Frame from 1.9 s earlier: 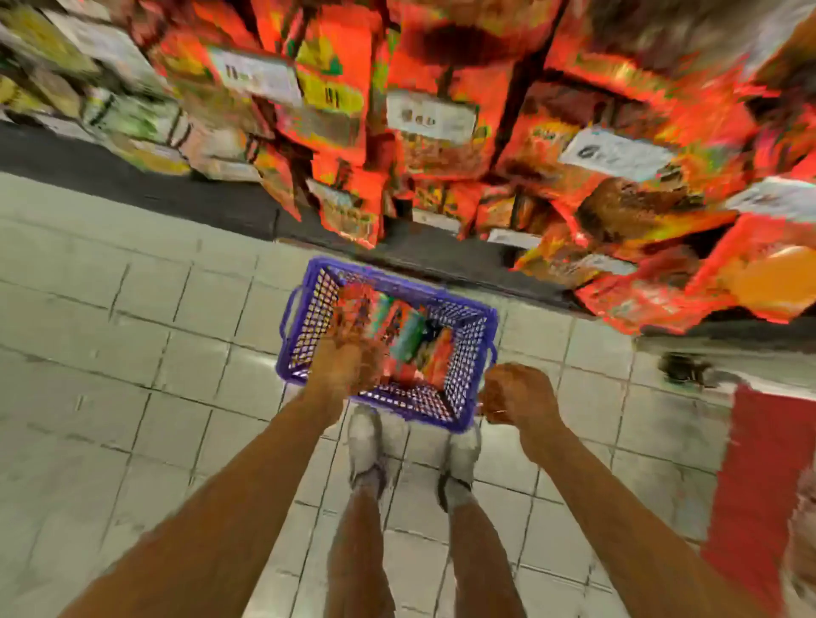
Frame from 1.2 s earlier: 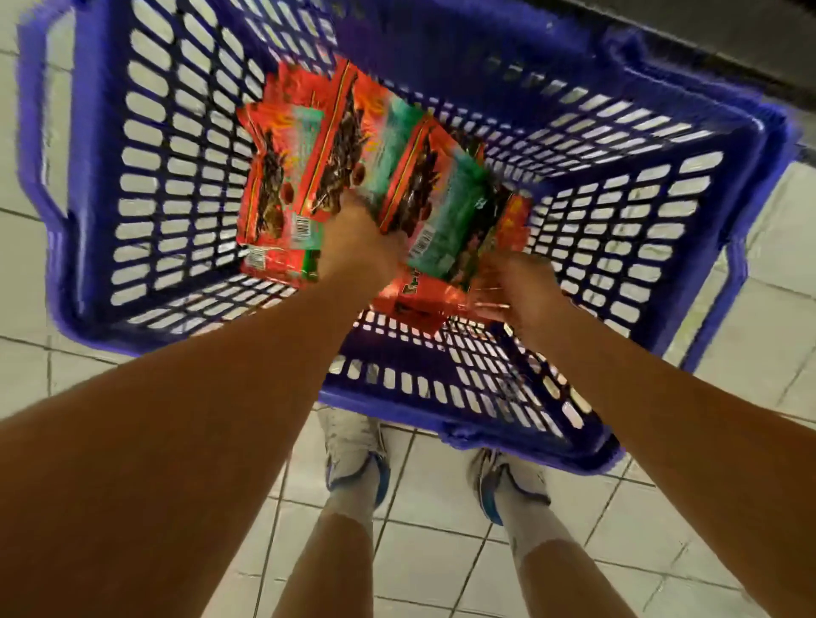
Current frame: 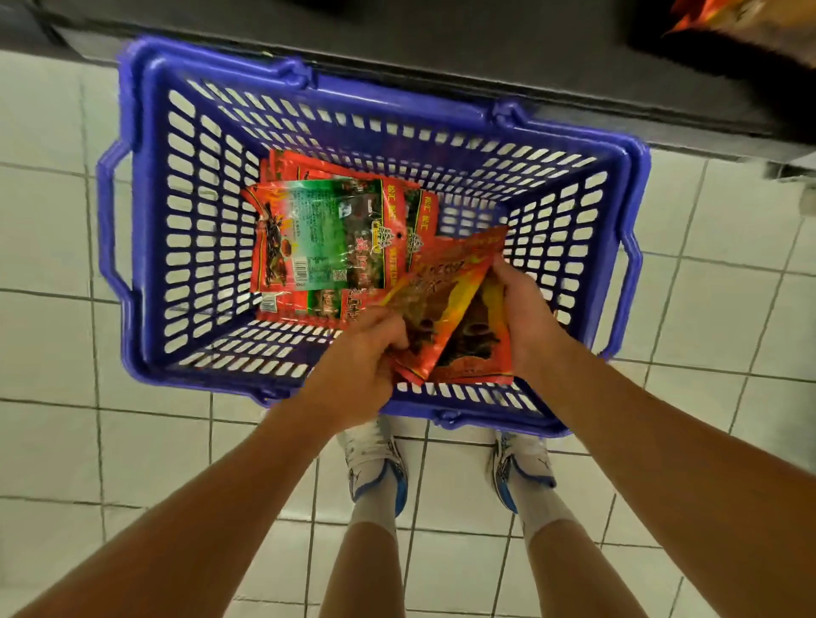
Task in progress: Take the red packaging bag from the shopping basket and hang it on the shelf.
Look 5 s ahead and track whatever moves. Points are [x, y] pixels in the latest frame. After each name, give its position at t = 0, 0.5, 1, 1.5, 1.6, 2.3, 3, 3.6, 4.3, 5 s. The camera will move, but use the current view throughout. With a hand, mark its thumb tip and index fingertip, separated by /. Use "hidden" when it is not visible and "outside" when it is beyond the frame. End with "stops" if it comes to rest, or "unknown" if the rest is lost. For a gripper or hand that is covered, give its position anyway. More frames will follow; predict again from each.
red flame-print chili bag: [478, 334] [666, 419] hidden hidden hidden hidden hidden hidden hidden hidden
red flame-print chili bag: [436, 299] [548, 387] hidden hidden hidden hidden hidden hidden hidden hidden
left hand: [381, 368]/[400, 356] [477, 263]/[433, 215] unknown
right hand: [496, 254]/[449, 277] [701, 272]/[611, 276] unknown

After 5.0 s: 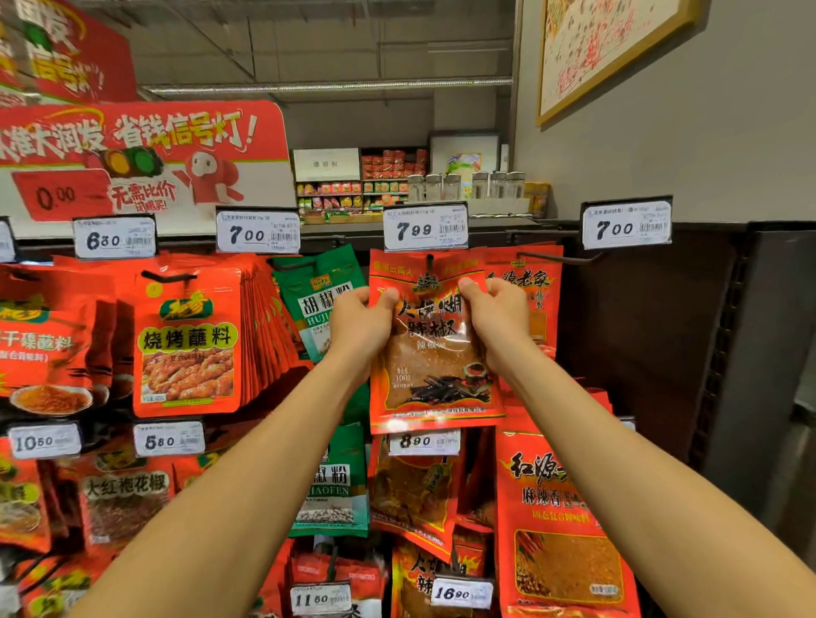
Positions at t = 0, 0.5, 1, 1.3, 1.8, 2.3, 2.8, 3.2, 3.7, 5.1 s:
red flame-print chili bag: [431, 342] [431, 330] [441, 327] stops
left hand: [392, 290]/[396, 311] [383, 296]/[387, 307] [289, 404]/[302, 408] [217, 611]/[235, 614] outside outside outside outside outside outside
right hand: [461, 280]/[472, 301] [471, 290]/[468, 312] [478, 406]/[466, 410] [411, 617]/outside outside outside outside outside outside outside

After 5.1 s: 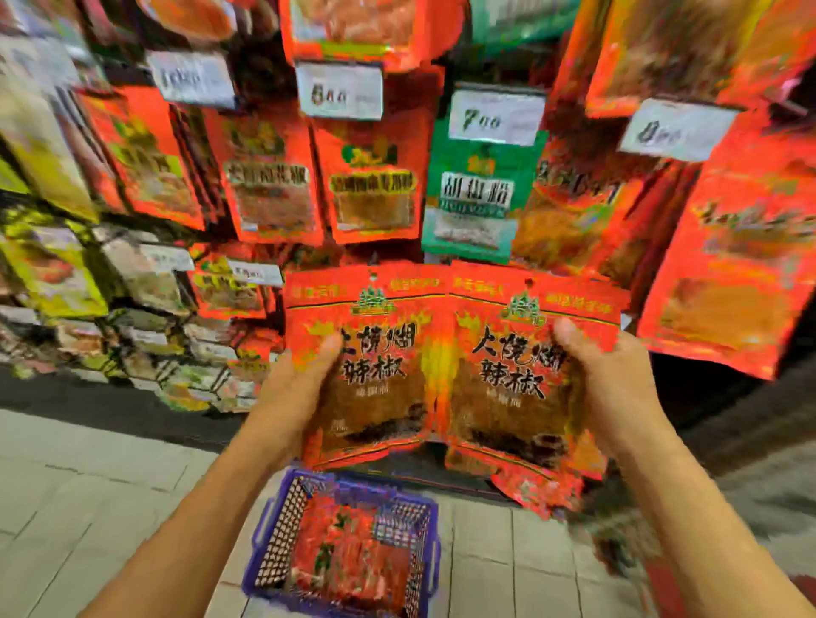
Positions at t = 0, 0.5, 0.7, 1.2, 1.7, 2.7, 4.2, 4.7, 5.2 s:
red flame-print chili bag: [525, 370] [726, 174] [793, 100] [794, 9] outside [785, 19] hidden hidden hidden
red flame-print chili bag: [370, 363] [431, 102] [491, 34] [647, 9] [676, 15] [649, 49] [729, 6] [688, 2] outside
left hand: [342, 344]/[350, 338] outside outside outside outside outside outside outside outside
right hand: [547, 324]/[543, 318] outside outside outside outside outside outside outside outside

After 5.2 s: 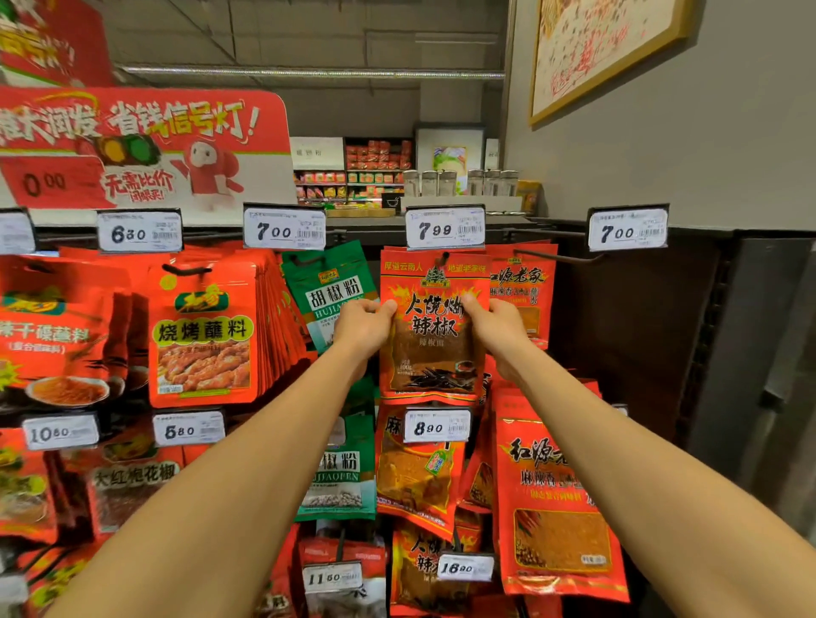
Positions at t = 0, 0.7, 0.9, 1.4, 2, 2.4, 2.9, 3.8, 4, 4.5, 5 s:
red flame-print chili bag: [433, 325] [451, 288] stops
left hand: [394, 300]/[393, 317] [256, 487]/[271, 494] [213, 616]/outside outside outside outside outside outside outside outside outside
right hand: [464, 292]/[465, 319] [437, 495]/[426, 512] [402, 604]/outside outside outside outside outside outside outside outside [381, 588]/[367, 603]

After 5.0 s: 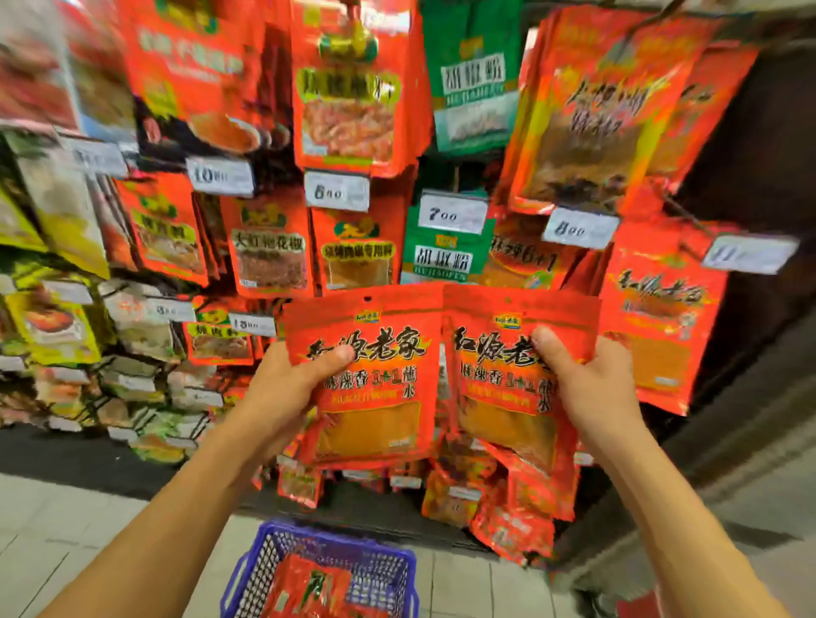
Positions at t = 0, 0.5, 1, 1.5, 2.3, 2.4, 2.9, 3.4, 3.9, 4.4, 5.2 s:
red dipping-spice bag: [516, 376] [657, 280] outside outside outside outside [815, 155] [797, 150] hidden hidden hidden
red dipping-spice bag: [367, 376] [448, 260] [643, 194] [695, 176] [706, 160] [703, 160] [707, 159] [722, 155] [789, 158] [789, 148] [734, 131]
left hand: [358, 365]/[353, 333] [457, 194]/[455, 179] [681, 91]/[675, 94] [734, 76]/[741, 73] [764, 48]/[750, 61] [760, 48]/[747, 59] [761, 52]/[748, 59] [776, 46]/[775, 61] outside outside [720, 67]/[703, 78]
right hand: [533, 329]/[526, 334] [724, 162]/[716, 158] outside outside outside outside outside outside outside outside outside

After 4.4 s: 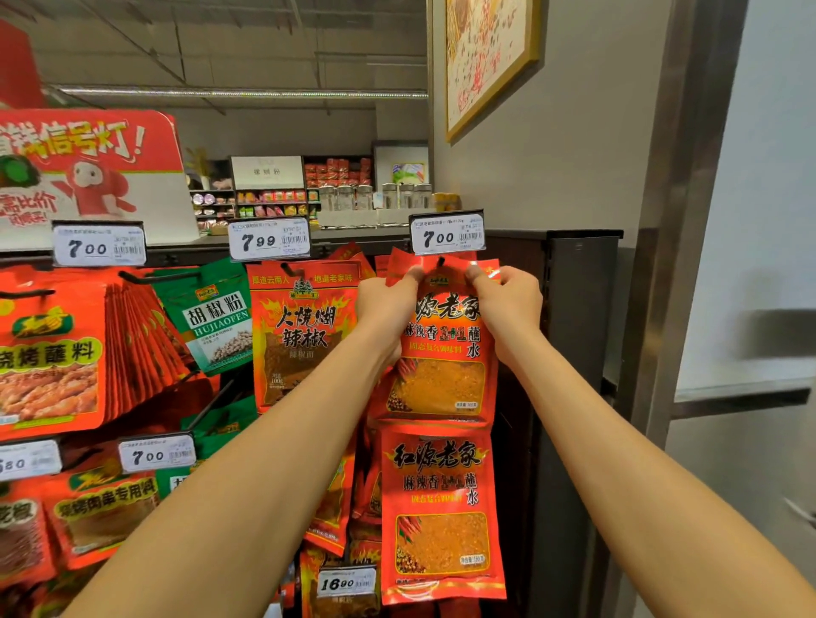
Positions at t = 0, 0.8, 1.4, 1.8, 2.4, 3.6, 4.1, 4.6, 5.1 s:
red dipping-spice bag: [437, 342] [427, 324] [422, 319] [422, 319] hidden hidden hidden hidden hidden
left hand: [424, 261]/[418, 282] [386, 289]/[384, 295] [320, 344]/[336, 349] [182, 612]/outside outside outside outside outside outside
right hand: [469, 262]/[475, 289] [463, 283]/[460, 293] [472, 345]/[458, 354] [386, 602]/[370, 617] outside outside outside outside outside

